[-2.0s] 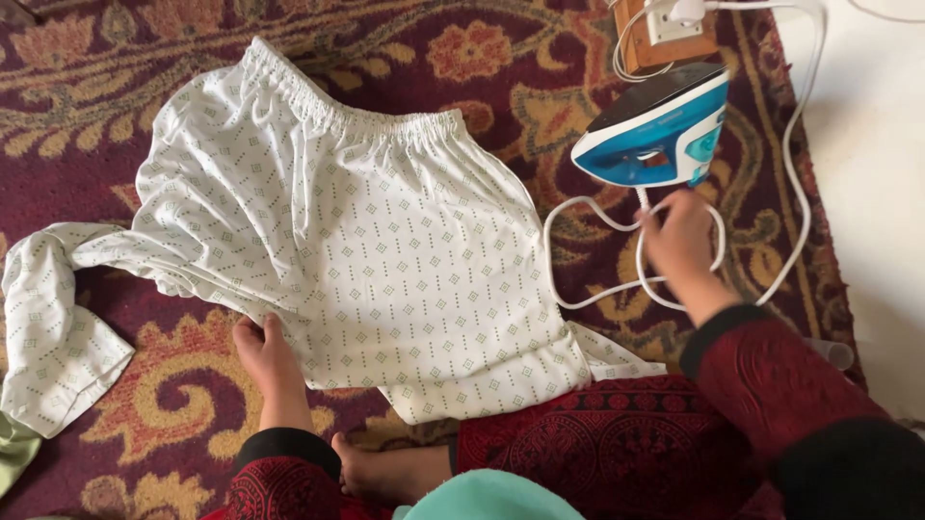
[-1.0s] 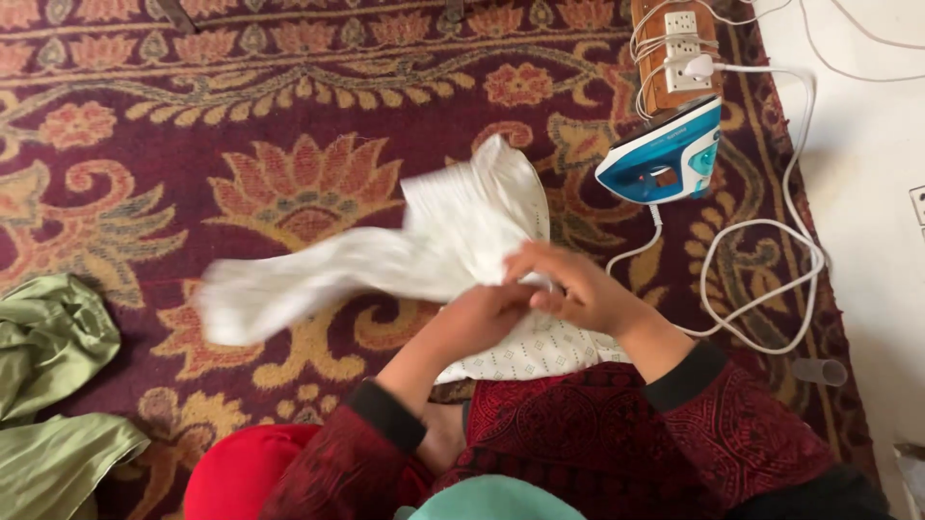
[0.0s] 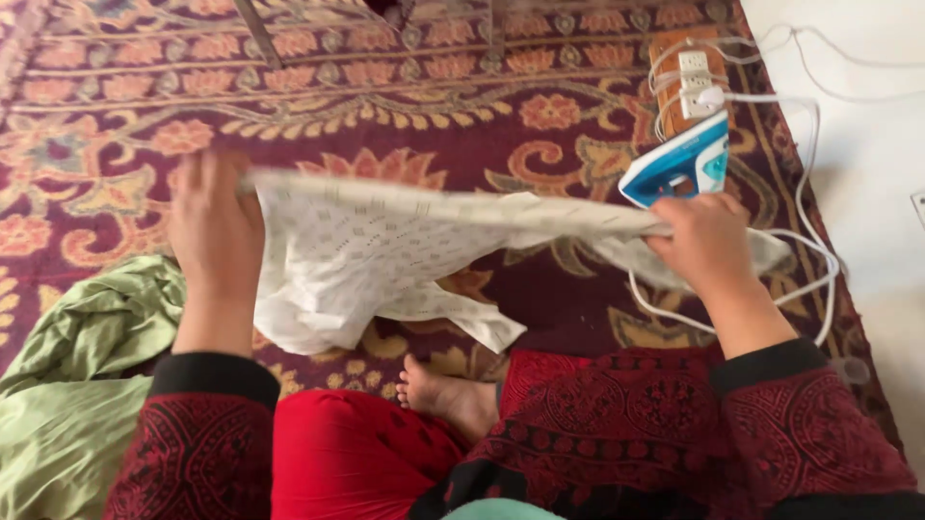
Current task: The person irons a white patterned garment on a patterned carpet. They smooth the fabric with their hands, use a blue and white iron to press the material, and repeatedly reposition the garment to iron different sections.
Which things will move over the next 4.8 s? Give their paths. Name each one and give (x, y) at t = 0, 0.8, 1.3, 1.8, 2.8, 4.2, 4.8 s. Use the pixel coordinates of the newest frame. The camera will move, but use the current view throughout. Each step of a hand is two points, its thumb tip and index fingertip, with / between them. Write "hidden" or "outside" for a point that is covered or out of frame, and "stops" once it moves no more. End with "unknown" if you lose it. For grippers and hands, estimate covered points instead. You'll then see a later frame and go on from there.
white patterned trousers: (405, 246) (437, 274) (435, 278) (455, 295) (510, 189) (494, 153) (502, 183)
left hand: (230, 195)/(236, 167) (281, 312)/(286, 291) (292, 304)/(287, 298) (355, 175)/(359, 159) (433, 236)/(438, 241) (411, 115)/(415, 115) (476, 271)/(480, 278)
right hand: (646, 246)/(652, 232) (674, 282)/(684, 278) (658, 273)/(671, 269) (738, 261)/(754, 235) (543, 339)/(533, 342) (569, 130)/(570, 132) (556, 275)/(560, 275)

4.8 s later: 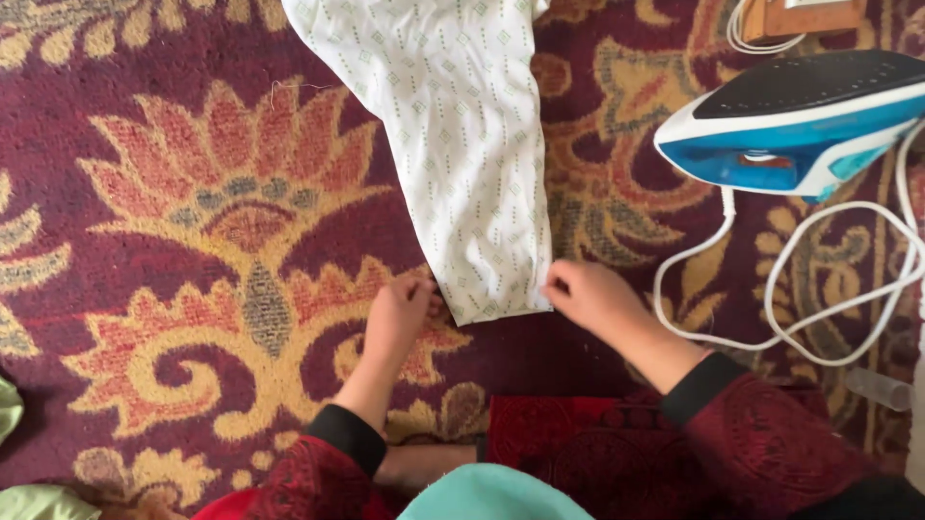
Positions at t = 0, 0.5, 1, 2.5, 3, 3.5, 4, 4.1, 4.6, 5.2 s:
white patterned trousers: (460, 137) (455, 148) (460, 158) (447, 195) (449, 193) (450, 194) (452, 199) (453, 199) (461, 202) (461, 199)
left hand: (428, 289)/(435, 292) (455, 308)/(446, 310) (453, 321)/(432, 321) (562, 322)/(549, 269) (574, 321)/(562, 281) (569, 320)/(555, 275) (575, 323)/(566, 276) (577, 330)/(567, 284) (548, 340)/(538, 291) (457, 230)/(408, 187)
right hand: (544, 291)/(549, 286) (536, 300)/(540, 292) (567, 282)/(574, 281) (571, 261)/(566, 267) (522, 267)/(518, 230) (516, 227)/(525, 176) (511, 134)/(526, 86) (512, 140)/(529, 91) (541, 268)/(547, 215) (508, 184)/(533, 134)

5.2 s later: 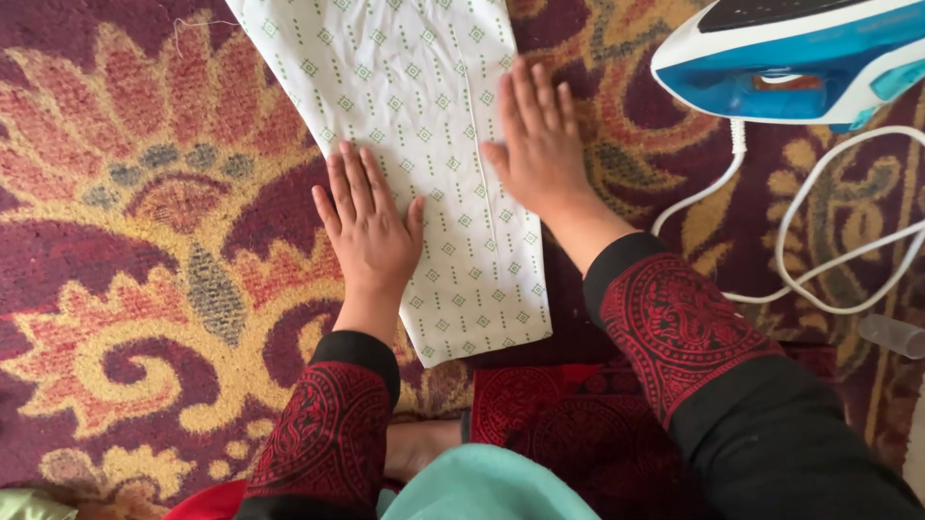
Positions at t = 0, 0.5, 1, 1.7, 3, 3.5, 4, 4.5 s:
white patterned trousers: (426, 159) (425, 151) (426, 152) (432, 147) (423, 128) (423, 132) (422, 129) (416, 131)
left hand: (424, 196)/(362, 148) (416, 181)/(354, 141) (417, 180)/(356, 140) (450, 194)/(402, 145) (248, 45)/(269, 40) (242, 36)/(249, 43) (260, 45)/(234, 31) (510, 246)/(490, 193)
right hand: (481, 137)/(509, 71) (517, 136)/(531, 143) (514, 140)/(530, 142) (507, 131)/(520, 100) (516, 4)/(523, 0) (520, 2)/outside outside (494, 227)/(482, 169)

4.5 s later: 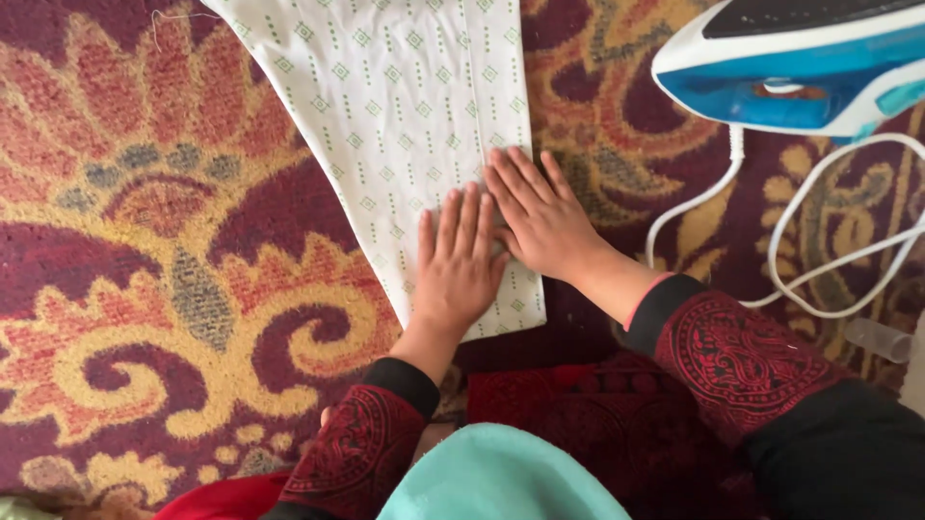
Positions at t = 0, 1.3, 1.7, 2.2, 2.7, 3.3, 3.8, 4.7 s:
white patterned trousers: (412, 130) (440, 189) (439, 193) (443, 194) (441, 202) (437, 185) (435, 199) (435, 199)
blue and white iron: (792, 65) (792, 65) (792, 65) (792, 65) (792, 65) (792, 65) (706, 138) (489, 343)
left hand: (509, 250)/(488, 196) (430, 348)/(427, 334) (425, 343)/(424, 343) (428, 345)/(428, 343) (543, 364)/(542, 315) (521, 356)/(522, 309) (391, 347)/(377, 341) (363, 321)/(370, 303)
right hand: (491, 229)/(480, 171) (548, 310)/(542, 300) (543, 311)/(541, 296) (545, 310)/(553, 321) (549, 317)/(559, 330) (782, 150)/(843, 135) (700, 178)/(747, 132) (468, 413)/(454, 346)

